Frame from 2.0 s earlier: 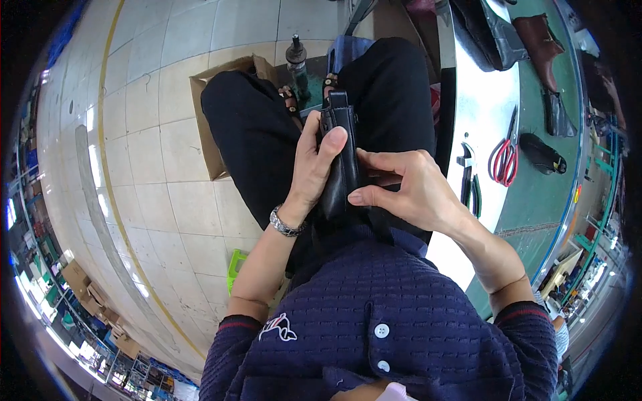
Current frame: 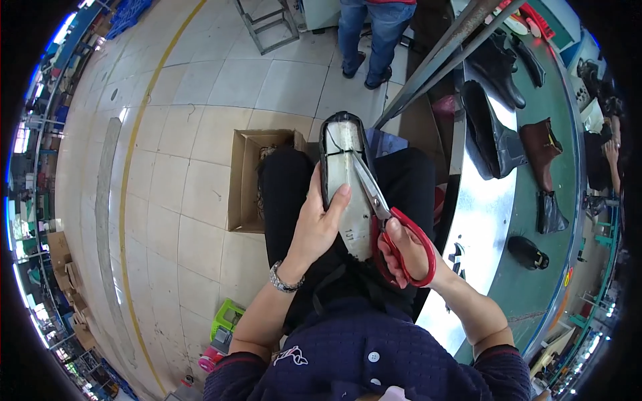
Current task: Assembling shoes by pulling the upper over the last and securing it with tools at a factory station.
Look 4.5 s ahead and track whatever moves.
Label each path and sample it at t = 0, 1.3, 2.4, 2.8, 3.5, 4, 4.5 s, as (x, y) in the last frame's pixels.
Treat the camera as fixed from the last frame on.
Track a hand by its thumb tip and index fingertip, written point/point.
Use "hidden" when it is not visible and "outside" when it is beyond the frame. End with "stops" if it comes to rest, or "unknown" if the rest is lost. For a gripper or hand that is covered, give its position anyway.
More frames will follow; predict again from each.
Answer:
black leather ankle boot on a last: (347, 180) (383, 172) (397, 138) (385, 136) (393, 132) (389, 131) (395, 130)
red-handled scissors: (389, 221) (509, 242) stops
green-handled lasting pliers: (456, 263) (460, 264) (440, 134) (452, 94) (445, 106) (434, 91) (419, 154)
left hand: (347, 185)/(326, 157) (401, 190)/(409, 158) (393, 162)/(398, 104) (395, 159)/(400, 119) (398, 152)/(402, 119) (402, 149)/(400, 116) (378, 128)/(377, 93)
right hand: (396, 212)/(387, 254) (454, 274)/(461, 266) (437, 170)/(435, 137) (447, 142)/(443, 100) (445, 131)/(450, 97) (433, 134)/(440, 87) (410, 170)/(405, 143)

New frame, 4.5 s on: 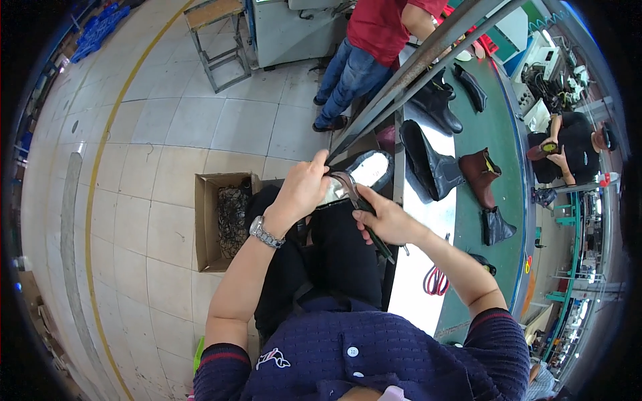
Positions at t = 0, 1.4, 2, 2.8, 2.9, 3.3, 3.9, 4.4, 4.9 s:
black leather ankle boot on a last: (341, 182) (333, 187) (301, 231) (307, 237) (310, 235) (305, 235) stops
green-handled lasting pliers: (361, 208) (343, 188) (327, 242) (304, 208) (304, 197) (303, 206) (308, 218) (297, 241) (288, 253)
left hand: (326, 182)/(324, 151) (306, 210)/(306, 169) (281, 240)/(277, 234) (303, 216)/(292, 194) (304, 215)/(292, 193) (306, 223)/(289, 193) (285, 234)/(292, 211) (304, 248)/(288, 214) (291, 251)/(284, 226)
right hand: (355, 217)/(350, 193) (352, 201)/(347, 167) (339, 259)/(321, 224) (329, 228)/(295, 193) (324, 207)/(293, 177) (324, 217)/(291, 191) (326, 232)/(300, 204) (322, 247)/(284, 224) (318, 263)/(281, 236)

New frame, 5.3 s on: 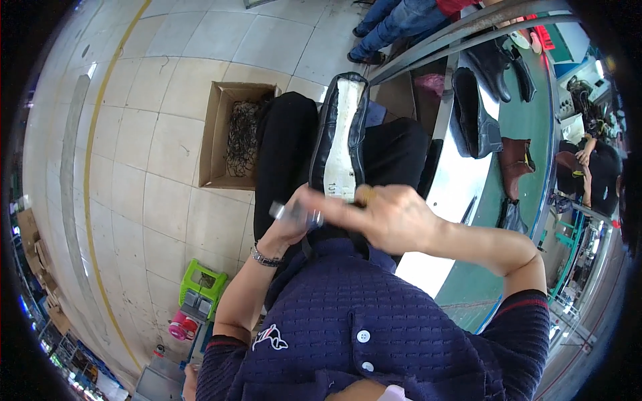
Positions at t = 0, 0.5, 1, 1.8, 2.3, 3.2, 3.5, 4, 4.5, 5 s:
black leather ankle boot on a last: (340, 145) (335, 158) (349, 186) (350, 218) (344, 199) (340, 203) (360, 222) (385, 219) (492, 302) (455, 315)
green-handled lasting pliers: (316, 218) (372, 102) (411, 226) (383, 242) (380, 231) (394, 245) (442, 236) (466, 251) stops
left hand: (337, 203)/(335, 181) (347, 136)/(340, 116) (346, 234)/(328, 145) (362, 201)/(351, 185) (353, 164)/(349, 170) (318, 147)/(351, 169) (341, 151)/(368, 191) (417, 120)/(457, 190) (430, 139)/(436, 156) (436, 160)/(438, 171)
right hand: (365, 203)/(318, 180) (370, 116)/(357, 75) (397, 227)/(395, 215) (366, 251)/(388, 264) (359, 227)/(371, 252) (378, 238)/(382, 255) (433, 238)/(441, 233) (394, 244)/(420, 207) (484, 309)/(475, 304) (474, 269)/(478, 275)

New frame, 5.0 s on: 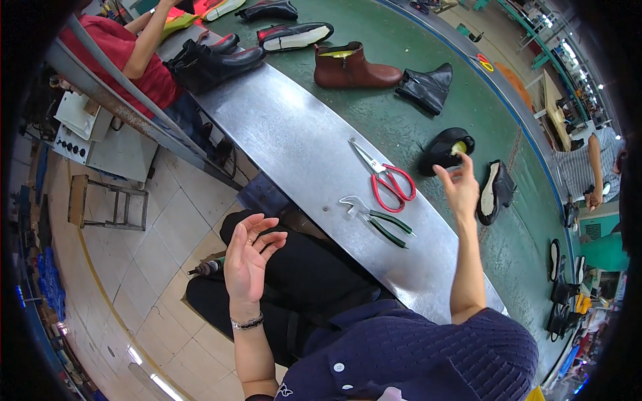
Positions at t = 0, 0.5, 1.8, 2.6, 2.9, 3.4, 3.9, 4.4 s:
black leather ankle boot on a last: (445, 151) (400, 204) (243, 299) (228, 310) (252, 307) (257, 313) (255, 312) (262, 316)
green-handled lasting pliers: (376, 221) (376, 221) (376, 221) (376, 221) (376, 221) (376, 221) (365, 225) (307, 290)
left hand: (236, 228)/(260, 216) (316, 268)/(287, 204) (263, 311)/(228, 287) (234, 315)/(217, 288) (243, 318)/(232, 275) (309, 343)/(228, 303) (238, 298)/(238, 293) (240, 303)/(242, 293)
right hand: (445, 166)/(457, 160) (467, 129)/(455, 140) (267, 302)/(274, 289) (260, 336)/(231, 298) (296, 331)/(249, 306) (305, 318)/(263, 308) (362, 214)/(359, 188) (317, 266)/(323, 269)

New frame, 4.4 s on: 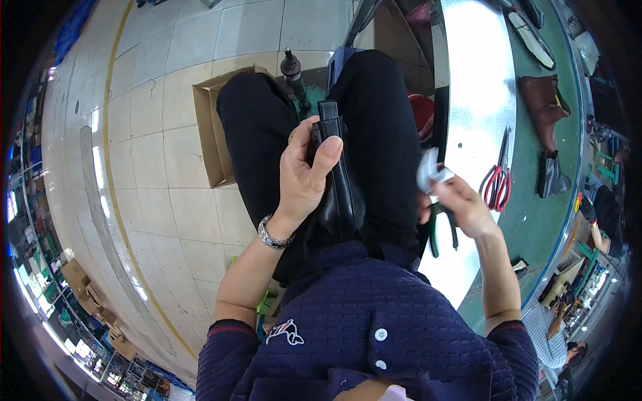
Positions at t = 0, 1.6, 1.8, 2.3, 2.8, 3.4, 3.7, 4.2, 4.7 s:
black leather ankle boot on a last: (337, 175) (384, 170) (391, 179) (391, 172) (332, 144) (334, 149) (328, 148) (323, 134) (302, 120)
green-handled lasting pliers: (437, 200) (475, 155) (475, 155) (475, 155) (475, 155) (475, 155) (475, 155) (475, 155) (450, 122)
left hand: (335, 139)/(331, 129) (392, 180)/(372, 131) (402, 196)/(372, 145) (401, 180)/(372, 138) (318, 133)/(343, 109) (317, 140)/(340, 117) (311, 133)/(337, 116) (304, 118)/(337, 104) (263, 98)/(294, 94)
right hand: (437, 183)/(426, 189) (419, 183)/(421, 184) (404, 206)/(412, 210) (405, 193)/(415, 195) (342, 230)/(359, 129) (363, 161)/(354, 113) (329, 157)/(313, 117) (322, 77)/(330, 74) (438, 94)/(453, 75)

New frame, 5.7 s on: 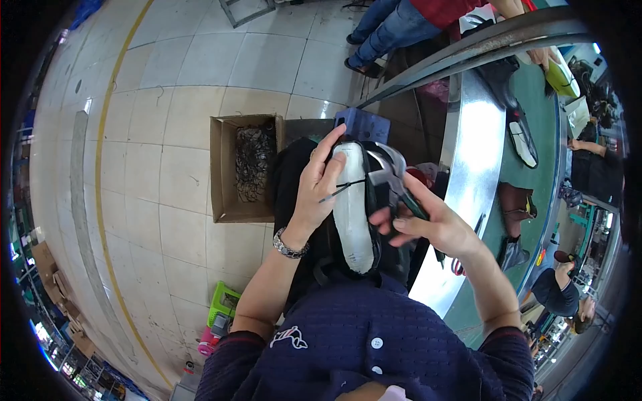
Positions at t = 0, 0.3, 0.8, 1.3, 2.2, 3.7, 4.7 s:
red-handled scissors: (461, 261) (461, 261) (461, 261) (461, 261) (461, 261) (388, 254) (463, 241)
green-handled lasting pliers: (401, 192) (383, 186) (374, 184) (384, 164) (353, 156) (453, 225) (453, 225)
thin black tie strap: (346, 186) (352, 187) (349, 189) (343, 185) (342, 183) (342, 185) (208, 181)
left hand: (338, 155)/(341, 129) (342, 156)/(345, 134) (342, 156)/(343, 135) (339, 149)/(337, 136) (325, 161)/(327, 153) (334, 185)/(331, 177) (216, 184)/(185, 173)
right hand: (397, 214)/(392, 171) (377, 190)/(380, 156) (377, 204)/(378, 160) (390, 190)/(382, 126) (371, 179)/(355, 131) (409, 281)/(376, 277) (462, 247)/(475, 241)

